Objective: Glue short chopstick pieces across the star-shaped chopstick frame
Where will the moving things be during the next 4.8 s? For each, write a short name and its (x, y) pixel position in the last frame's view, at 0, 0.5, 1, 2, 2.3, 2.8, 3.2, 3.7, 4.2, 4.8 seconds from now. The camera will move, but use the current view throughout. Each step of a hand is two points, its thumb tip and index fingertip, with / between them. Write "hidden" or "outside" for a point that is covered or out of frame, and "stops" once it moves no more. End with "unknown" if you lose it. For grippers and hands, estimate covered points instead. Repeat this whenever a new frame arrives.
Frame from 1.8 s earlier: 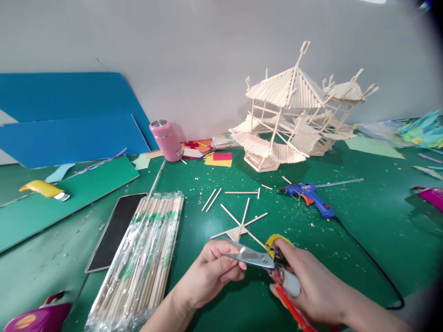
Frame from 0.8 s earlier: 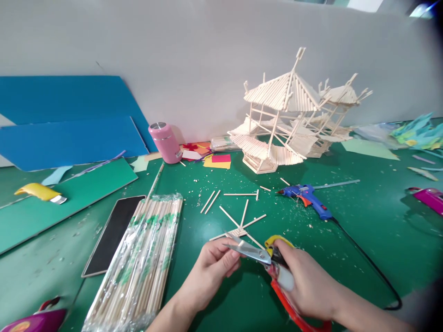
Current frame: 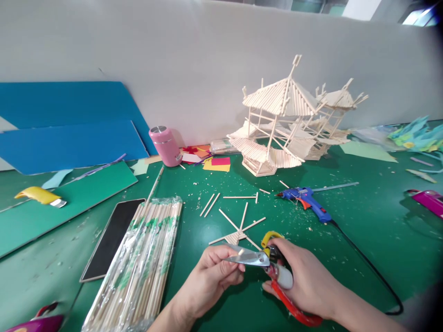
scissors with red and yellow handles: (274, 267) (276, 276) (274, 268) (272, 265) (271, 263) (273, 265) (274, 269) (275, 270) (275, 270) (275, 263)
short chopstick piece: (240, 253) (240, 265) (240, 255) (238, 246) (236, 247) (238, 250) stops
left hand: (239, 261)/(245, 271) (235, 270)/(245, 292) (238, 263)/(245, 268) (235, 251)/(243, 262) (235, 253)/(243, 255) (235, 255)/(244, 268) (235, 259)/(244, 274) (238, 257)/(246, 270) (238, 263)/(245, 279) (235, 262)/(242, 276)
right hand: (269, 285)/(271, 257) (273, 300)/(272, 264) (271, 276)/(274, 264) (267, 274)/(272, 264) (268, 289)/(272, 264) (271, 293)/(271, 259) (269, 287)/(270, 263) (271, 277)/(276, 273) (274, 298)/(276, 270) (275, 287)/(270, 249)

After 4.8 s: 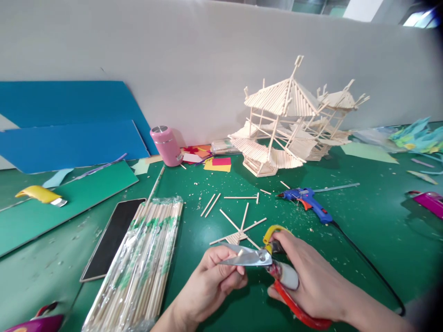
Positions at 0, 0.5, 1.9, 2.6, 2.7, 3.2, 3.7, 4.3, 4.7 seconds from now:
scissors with red and yellow handles: (277, 264) (274, 261) (275, 275) (281, 282) (288, 273) (297, 233) (295, 227) (288, 229) (289, 228)
short chopstick piece: (239, 254) (239, 244) (237, 244) (243, 249) (241, 247) (248, 254) hidden hidden hidden
left hand: (237, 263)/(244, 277) (239, 252)/(245, 264) (236, 256)/(244, 249) (245, 254)/(251, 264) (243, 250)/(250, 259) (248, 260)/(253, 260) (251, 266)/(257, 265) (263, 241)/(267, 244) (254, 213)/(257, 215)
right hand: (277, 288)/(271, 250) (275, 288)/(270, 259) (279, 311)/(279, 303) (275, 286)/(274, 309) (281, 277)/(280, 296) (295, 245)/(303, 234) (293, 241)/(299, 226) (292, 239)/(297, 228) (295, 234)/(296, 220)

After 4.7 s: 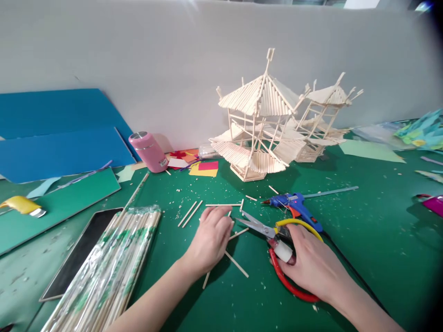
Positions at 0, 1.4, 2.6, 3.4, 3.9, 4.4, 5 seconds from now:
scissors with red and yellow handles: (277, 240) (287, 246) (279, 242) stops
blue hot glue gun: (295, 204) (295, 204) (295, 204) (278, 215) (285, 255) (277, 258) (273, 262)
left hand: (229, 226)/(234, 228) (199, 232)/(202, 226) (209, 264)/(213, 263) (215, 273)/(218, 273) (217, 277)/(217, 278) stops
right hand: (278, 249)/(281, 232) (301, 262)/(295, 245) (301, 215)/(304, 204) (280, 237)/(277, 227) (286, 279)/(278, 261) (276, 280)/(268, 262) (270, 281)/(267, 265)

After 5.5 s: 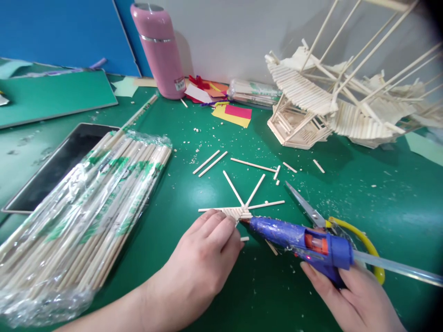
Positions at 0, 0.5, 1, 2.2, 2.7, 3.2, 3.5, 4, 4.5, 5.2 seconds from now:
blue hot glue gun: (311, 245) (314, 244) (311, 246) (306, 244) (308, 243) (310, 242) (308, 241) (309, 241) (317, 242) (321, 243)

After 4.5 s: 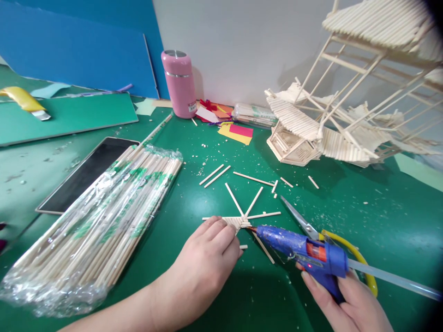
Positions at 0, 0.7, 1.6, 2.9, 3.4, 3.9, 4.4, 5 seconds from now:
blue hot glue gun: (311, 253) (314, 254) (313, 253) (316, 252) (320, 249) (346, 204) (341, 206) (341, 206)
short chopstick piece: (243, 247) (243, 247) (243, 246) (243, 246) (243, 246) (244, 246) (251, 250) (253, 231)
left hand: (239, 251)/(240, 248) (238, 252)/(240, 250) (239, 253)/(239, 252) (239, 252)/(240, 250) (239, 252)/(241, 249) (239, 253)/(240, 252) (240, 257)/(244, 256) (238, 243)/(239, 241)
right hand: (307, 282)/(304, 257) (309, 281)/(307, 257) (310, 281)/(307, 255) (314, 286)/(308, 260) (314, 278)/(308, 252) (352, 219)/(345, 219) (269, 264)/(258, 258) (263, 234)/(256, 234)

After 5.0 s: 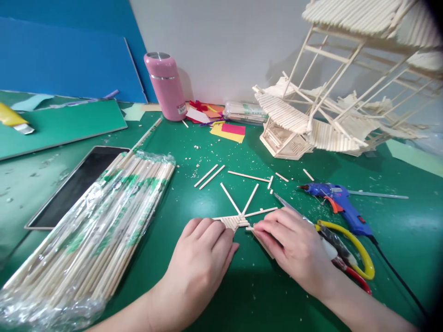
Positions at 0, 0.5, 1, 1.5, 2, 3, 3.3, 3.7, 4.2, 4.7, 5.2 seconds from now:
short chopstick piece: (250, 229) (244, 224) (243, 224) (241, 226) (244, 227) stops
left hand: (235, 243)/(237, 241) (233, 241)/(236, 241) (233, 242)/(236, 240) (233, 240)/(234, 241) (233, 241)/(240, 232) (233, 241)/(243, 230) (233, 241)/(244, 230) (234, 240)/(244, 228) (237, 232)/(237, 220) (243, 225)/(247, 223) (245, 226)/(250, 223)
right hand: (261, 231)/(253, 232) (256, 228)/(246, 226) (253, 229)/(243, 226) (252, 231)/(241, 224) (257, 228)/(254, 231) (258, 232)/(254, 227) (258, 229)/(254, 231) (259, 229)/(255, 234) stops

